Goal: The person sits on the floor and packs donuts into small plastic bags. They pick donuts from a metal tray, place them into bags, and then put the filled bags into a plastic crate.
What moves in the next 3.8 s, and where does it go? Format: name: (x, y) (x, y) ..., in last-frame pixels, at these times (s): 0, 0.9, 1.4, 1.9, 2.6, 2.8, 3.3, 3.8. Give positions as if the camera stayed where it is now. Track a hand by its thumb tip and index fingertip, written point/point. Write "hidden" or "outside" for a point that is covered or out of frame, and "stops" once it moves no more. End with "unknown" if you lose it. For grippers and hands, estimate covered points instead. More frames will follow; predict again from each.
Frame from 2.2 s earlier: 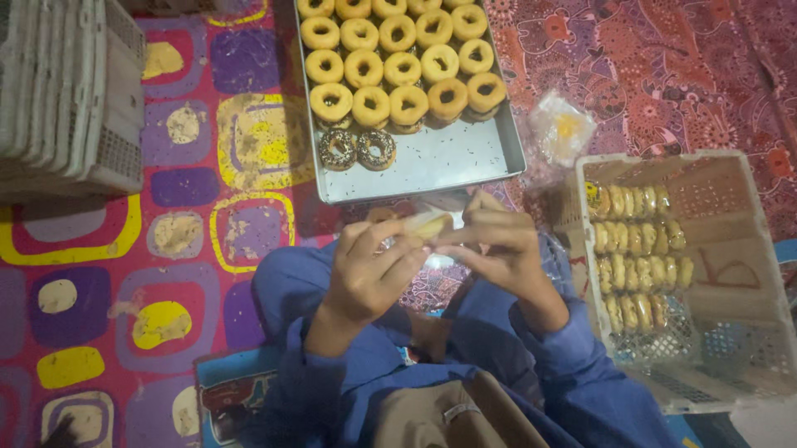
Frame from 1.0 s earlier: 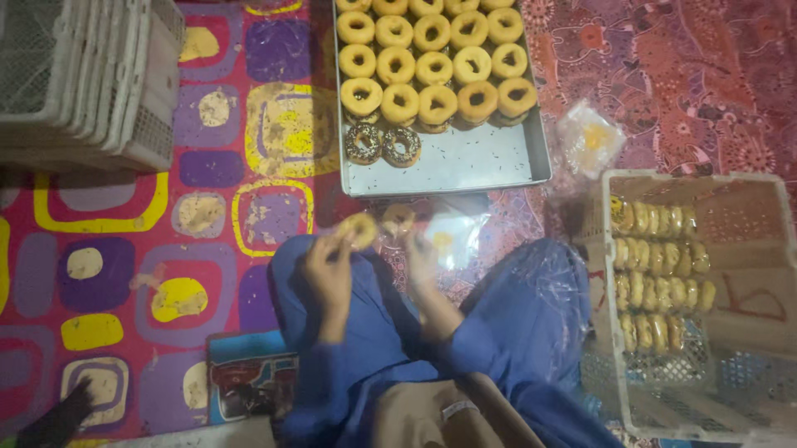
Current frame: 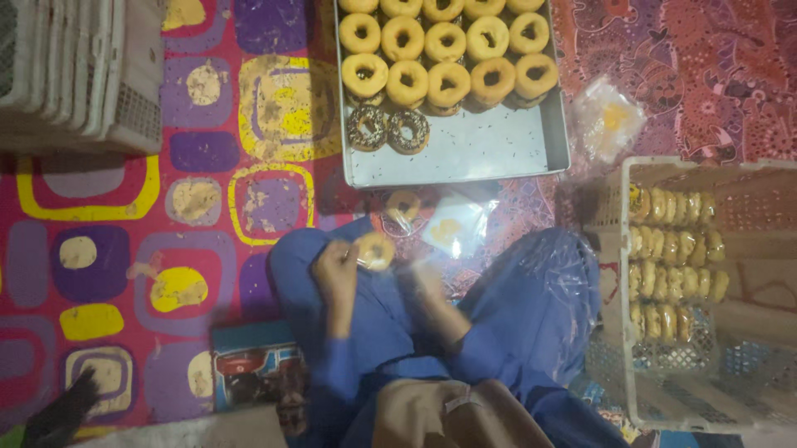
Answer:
chocolate sprinkle donut: (407, 131) (407, 131) (409, 121) (442, 170) (417, 209) (432, 221) (479, 257) (384, 247)
clear bag with yellow logo: hidden (488, 240) (306, 196) (355, 160) (381, 186) (405, 202) (475, 249) (381, 254)
left hand: (358, 245)/(351, 250) (503, 241)/(503, 233) (280, 196)/(290, 183) (326, 155)/(344, 141) (397, 186)/(410, 150) (405, 203)/(412, 181) (466, 272)/(464, 263) (369, 210)/(370, 209)
right hand: (410, 256)/(407, 267) (485, 250)/(483, 225) (404, 157)/(425, 115) (445, 197)/(500, 129) (427, 224)/(480, 167) (455, 259)/(462, 207) (472, 277)/(475, 268) (423, 227)/(420, 212)

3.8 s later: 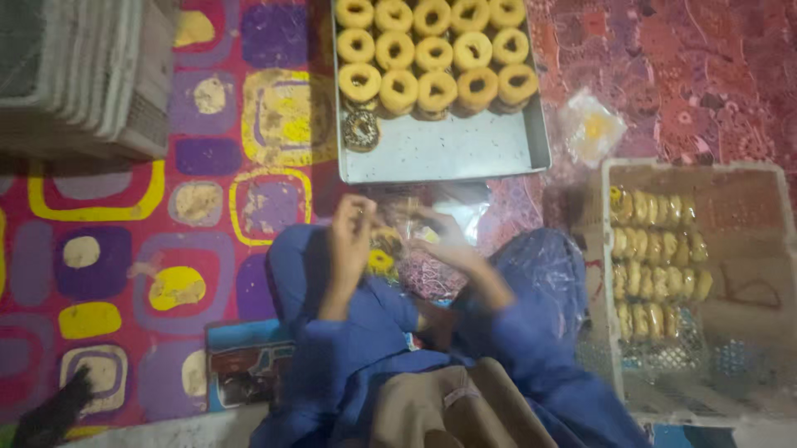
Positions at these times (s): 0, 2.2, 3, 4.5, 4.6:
clear bag with yellow logo: hidden (458, 257) (458, 257) (525, 215) (518, 229)
left hand: (370, 214)/(371, 215) (435, 286)/(433, 259) (413, 271)/(422, 260) (508, 261)/(513, 237) (478, 246)/(478, 217)
right hand: (418, 235)/(416, 222) (741, 366)/outside (562, 280)/(560, 271) (484, 268)/(486, 253) (475, 269)/(480, 257)

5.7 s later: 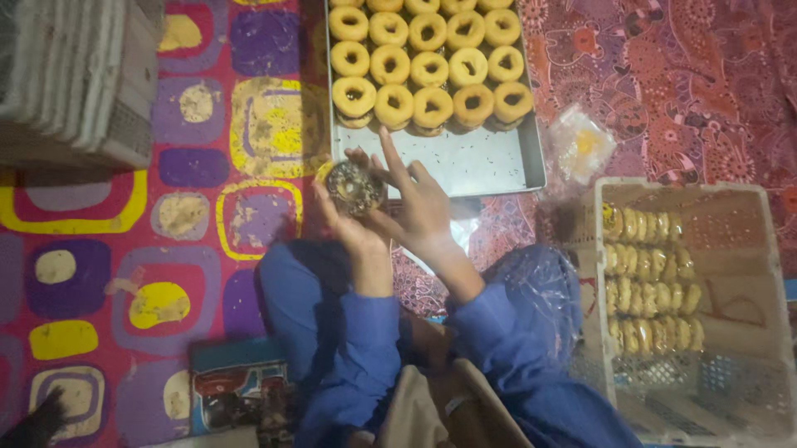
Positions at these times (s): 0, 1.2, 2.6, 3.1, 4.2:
chocolate sprinkle donut: (354, 188) (415, 236) (431, 275) hidden (343, 285)
clear bag with yellow logo: (334, 177) (408, 212) (431, 279) (439, 261) (342, 289)
left hand: (315, 192)/(341, 160) (380, 199)/(403, 182) (405, 220)/(411, 205) (433, 271)/(437, 255) (326, 286)/(324, 295)
right hand: (371, 215)/(393, 136) (425, 263)/(418, 224) (437, 264)/(434, 217) (447, 271)/(445, 263) (393, 274)/(397, 279)

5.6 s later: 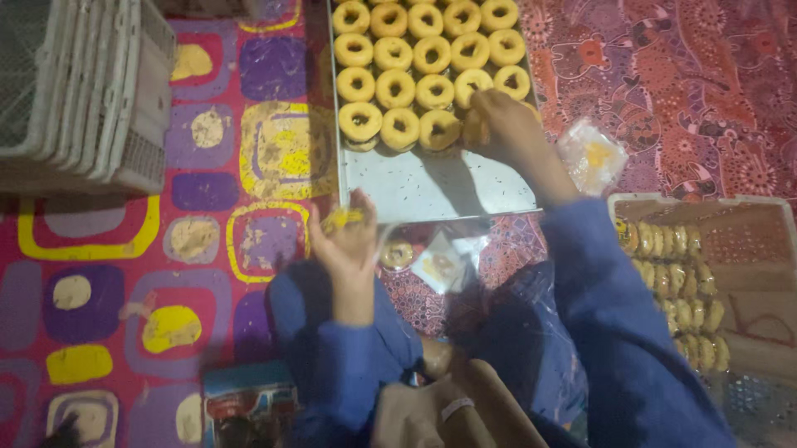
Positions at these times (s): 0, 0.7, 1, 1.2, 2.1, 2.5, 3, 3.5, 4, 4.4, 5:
darker golden donut with chocolate side: (477, 127) (386, 219) (398, 267) (463, 287) (391, 263) (371, 264) (390, 243) (391, 247) stops
golden donut with chocolate side: (528, 116) (528, 116) (528, 116) (528, 116) (528, 116) (528, 116) (528, 116) (528, 116) (510, 108) (492, 258) (497, 285)
clear bag with yellow logo: (344, 220) (365, 205) (394, 260) (456, 292) (387, 267) (370, 267) (390, 244) (390, 247) stops
clear bag with yellow logo: (441, 265) (441, 265) (441, 265) (441, 265) (441, 265) (441, 265) (440, 247) (445, 226) (360, 214) (418, 207) (499, 291)
left hand: (316, 209)/(336, 196) (369, 210)/(377, 173) (376, 236)/(376, 212) (440, 256)/(431, 249) (379, 223)/(375, 222) (357, 264)/(353, 265) (397, 246)/(371, 232) (402, 228)/(407, 208) (323, 212)/(336, 202) (379, 197)/(397, 188) (414, 233)/(410, 214)
right hand: (467, 144)/(474, 110) (409, 256)/(425, 200) (429, 278)/(419, 242) (488, 251)/(484, 217) (416, 256)/(413, 231) (417, 252)/(421, 256) (447, 241)/(443, 235) (451, 271)/(447, 231) (500, 117)/(493, 104) (484, 273)/(534, 233) (463, 270)/(470, 222)

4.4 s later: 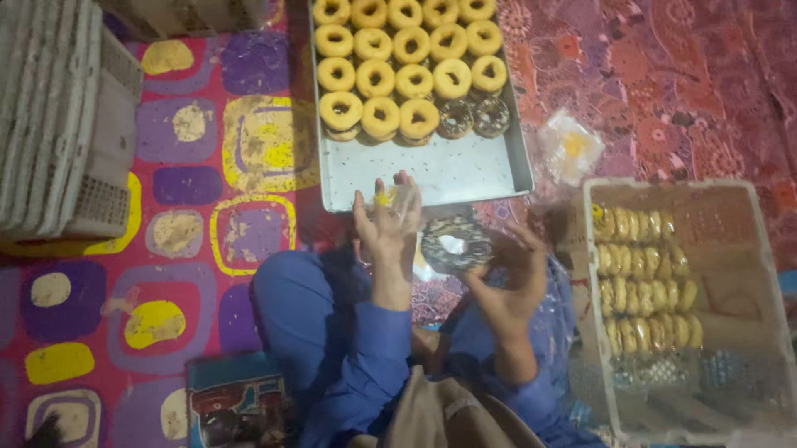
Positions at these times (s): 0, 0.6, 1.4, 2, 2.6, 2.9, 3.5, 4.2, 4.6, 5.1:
darker golden donut with chocolate side: (378, 250) (378, 250) (378, 250) (378, 250) (363, 284) (354, 303) (333, 350) hidden hidden hidden
golden donut with chocolate side: (456, 244) (447, 258) (400, 286) (327, 297) (384, 240) (390, 234) (343, 338) hidden hidden hidden
clear bag with yellow logo: (378, 250) (378, 250) (378, 250) (378, 250) (363, 284) (354, 303) (333, 350) hidden hidden hidden
clear bag with yellow logo: (386, 199) (435, 245) (399, 270) (330, 295) (383, 243) (389, 238) (332, 335) hidden hidden hidden
left hand: (358, 195)/(376, 186) (391, 228)/(387, 210) (407, 321)/(419, 298) (313, 290)/(308, 295) (375, 232)/(374, 231) (377, 222)/(372, 228) (324, 365)/(312, 311) (452, 323)/(460, 310) (449, 315)/(460, 309) (374, 313)/(385, 307)
right hand: (462, 264)/(508, 221) (439, 261)/(441, 213) (460, 294)/(449, 284) (352, 286)/(352, 290) (371, 242)/(401, 234) (374, 238)/(398, 225) (326, 384)/(330, 319) (633, 433)/(675, 413) (604, 388)/(647, 390) (717, 328)/(721, 336)

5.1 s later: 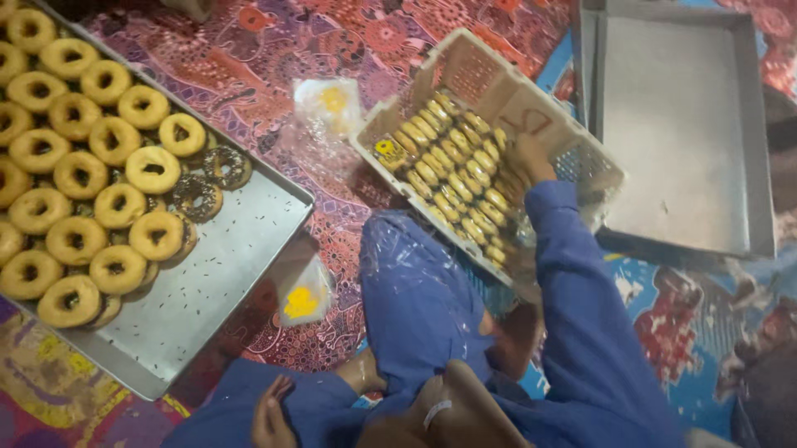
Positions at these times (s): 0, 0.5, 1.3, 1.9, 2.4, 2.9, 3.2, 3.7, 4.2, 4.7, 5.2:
golden donut with chocolate side: (157, 235) (157, 235) (157, 235) (145, 224) (185, 256) (209, 319) (216, 313) (230, 332) (197, 433) (249, 408) hidden
clear bag with yellow logo: (301, 300) (301, 300) (295, 285) (144, 410) (130, 347) (195, 317) (211, 301) (244, 322) (220, 427) (259, 405) hidden
left hand: (267, 393)/(277, 373) (255, 401)/(262, 384) (269, 319)/(257, 310) outside (36, 427)/(31, 396) (108, 395)/(95, 366) (161, 372)/(142, 356) (194, 435)/(174, 437) outside (205, 437)/(206, 443) (242, 324)/(219, 323)
right hand: (507, 140)/(516, 141) (438, 159)/(435, 143) (306, 300)/(293, 299) (126, 287)/(86, 274) (144, 320)/(83, 272) (166, 387)/(118, 323) (169, 390)/(116, 348) (220, 398)/(191, 397) (271, 343)/(230, 335) (257, 346)/(266, 353) (268, 293)/(262, 293)

